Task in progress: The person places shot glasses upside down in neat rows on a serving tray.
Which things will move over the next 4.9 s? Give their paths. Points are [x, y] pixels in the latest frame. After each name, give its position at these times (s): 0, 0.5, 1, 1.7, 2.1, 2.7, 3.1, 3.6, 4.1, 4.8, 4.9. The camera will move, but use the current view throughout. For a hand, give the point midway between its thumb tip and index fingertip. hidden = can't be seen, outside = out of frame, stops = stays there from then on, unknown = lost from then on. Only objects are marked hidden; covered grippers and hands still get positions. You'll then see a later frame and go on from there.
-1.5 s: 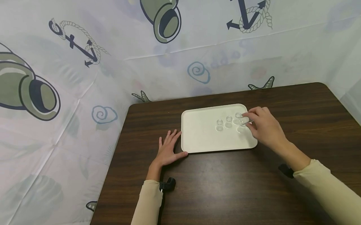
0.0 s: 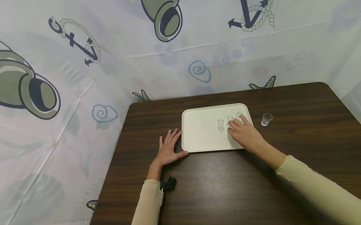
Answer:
clear shot glass: [266, 119] [266, 119] [266, 119] [266, 119] [266, 119] [266, 119] [266, 120] [267, 119] [264, 116] [238, 119] [233, 122]
right hand: [229, 129] [228, 131] [227, 132] [252, 110] [271, 112] [261, 120] [259, 121] [261, 120] [259, 117] [234, 120] [230, 123]

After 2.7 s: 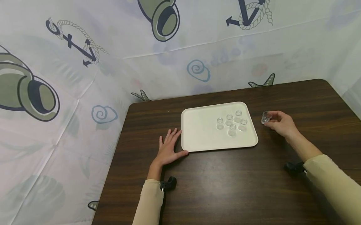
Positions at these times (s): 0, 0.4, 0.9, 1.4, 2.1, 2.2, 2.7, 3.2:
clear shot glass: [266, 117] [265, 118] [266, 117] [263, 114] [237, 118] [232, 121] hidden hidden
right hand: [261, 119] [259, 119] [260, 118] [258, 116] [233, 119] [229, 122] [221, 131] [221, 134]

